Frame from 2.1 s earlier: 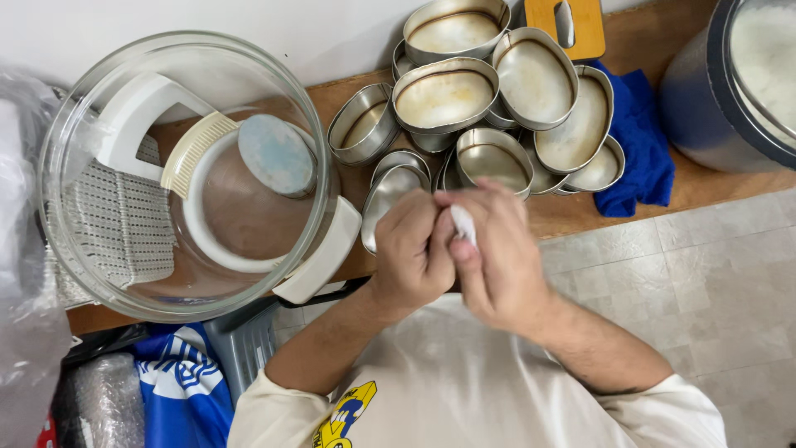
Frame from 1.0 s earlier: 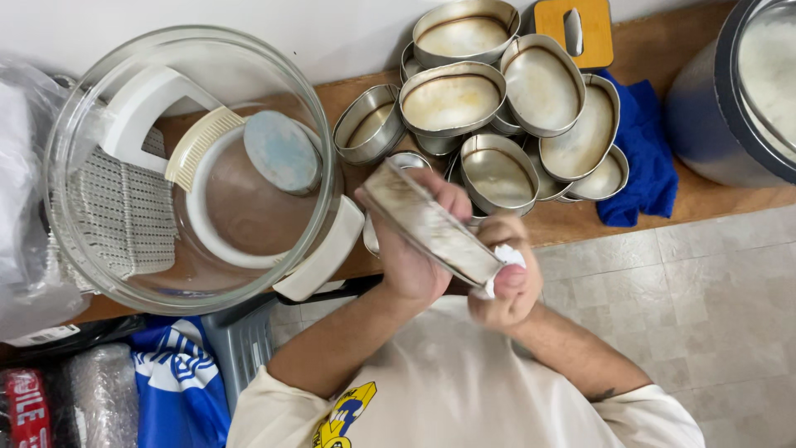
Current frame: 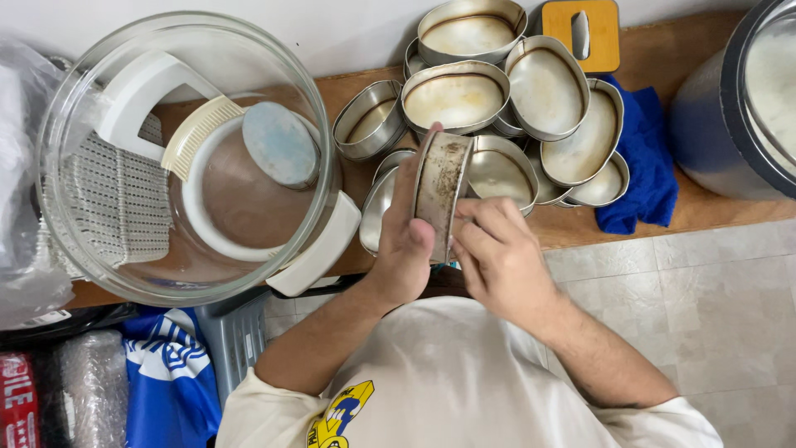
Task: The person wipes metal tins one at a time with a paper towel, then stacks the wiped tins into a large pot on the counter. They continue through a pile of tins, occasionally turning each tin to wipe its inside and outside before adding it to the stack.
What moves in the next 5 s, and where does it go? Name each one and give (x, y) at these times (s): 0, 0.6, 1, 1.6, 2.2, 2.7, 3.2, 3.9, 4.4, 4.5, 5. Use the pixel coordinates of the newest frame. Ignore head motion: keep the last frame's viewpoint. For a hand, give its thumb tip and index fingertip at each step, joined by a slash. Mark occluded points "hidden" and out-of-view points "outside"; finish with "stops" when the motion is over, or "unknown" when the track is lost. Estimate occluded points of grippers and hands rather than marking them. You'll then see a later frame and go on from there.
white paper towel: (526, 192) (552, 159) (566, 140) (493, 128) (538, 169) (546, 203) (505, 191) (477, 169) (461, 239) (430, 264) (446, 278)
stained oval metal tin: (442, 193) (478, 170) (476, 85) (463, 128) stops
oval metal tin with bluish bottom: (280, 144) (280, 144) (280, 144) (280, 144) (280, 144) (269, 137) (200, 118) (453, 242) (453, 205) (442, 190) (454, 206)
left hand: (416, 236)/(430, 140) (496, 199)/(500, 145) (453, 74)/(435, 53) (453, 145)/(449, 142) (325, 75)/(309, 77) (295, 143)/(248, 85) (229, 156)/(157, 57) (420, 179)/(474, 176) (427, 213)/(447, 139) (403, 201)/(431, 130) (415, 237)/(445, 157)
right hand: (458, 242)/(452, 228) (509, 201)/(520, 173) (558, 143)/(578, 100) (527, 139)/(528, 126) (561, 179)/(544, 151) (580, 216)/(570, 199) (534, 212)/(539, 207) (458, 210)/(453, 203) (471, 249)/(470, 228) (451, 281)/(447, 263) (464, 280)/(450, 261)

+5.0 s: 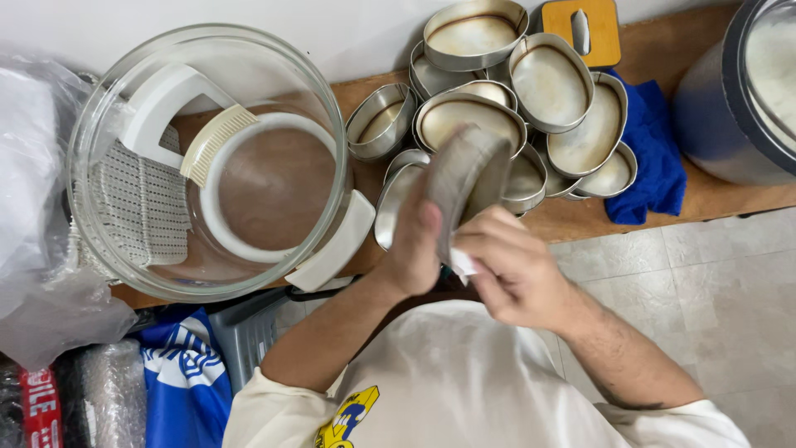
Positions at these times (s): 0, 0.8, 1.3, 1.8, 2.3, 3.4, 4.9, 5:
white paper towel: (461, 263) (476, 241) (470, 230) (515, 235) (562, 240) (629, 161) (580, 217) (499, 256)
oval metal tin with bluish bottom: (468, 187) (481, 199) (486, 203) (484, 213) (456, 191) (514, 188) (521, 205) (467, 200)
left hand: (432, 215)/(457, 142) (431, 173)/(488, 177) (433, 178)/(493, 180) (460, 196)/(480, 157) (399, 178)/(465, 161) (461, 201)/(465, 223) (522, 277)/(455, 159) (493, 242)/(436, 139)
right hand: (479, 264)/(465, 245) (501, 248)/(481, 228) (486, 239)/(468, 226) (501, 236)/(489, 212) (557, 253)/(535, 231) (610, 186)/(626, 139) (579, 234)/(563, 208) (499, 266)/(500, 238)

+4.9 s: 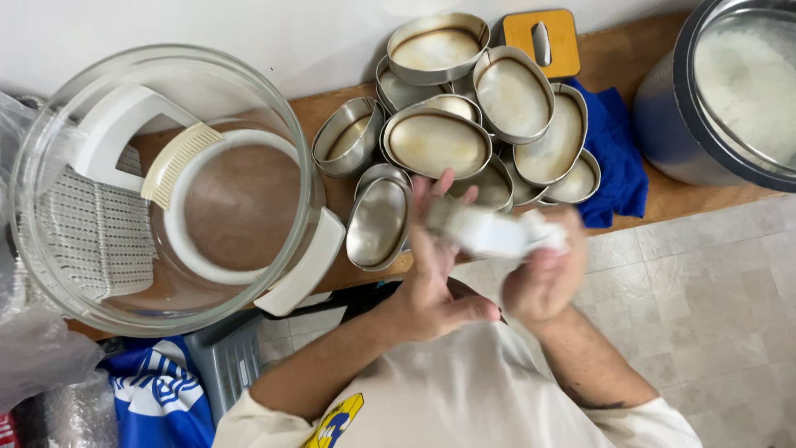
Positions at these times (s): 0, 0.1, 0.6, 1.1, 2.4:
white paper towel: (542, 233) (466, 273) (482, 203) (444, 206) (486, 160)
oval metal tin with bluish bottom: (479, 229) (427, 224) (431, 205) (427, 200) (475, 215)
left hand: (484, 301)/(414, 183) (452, 268)/(396, 162) (377, 188)/(432, 141) (407, 212)/(420, 141) (465, 228)/(464, 196)
right hand: (541, 250)/(526, 224) (466, 283)/(466, 255) (492, 219)/(483, 207) (456, 243)/(443, 221) (506, 190)/(502, 161)

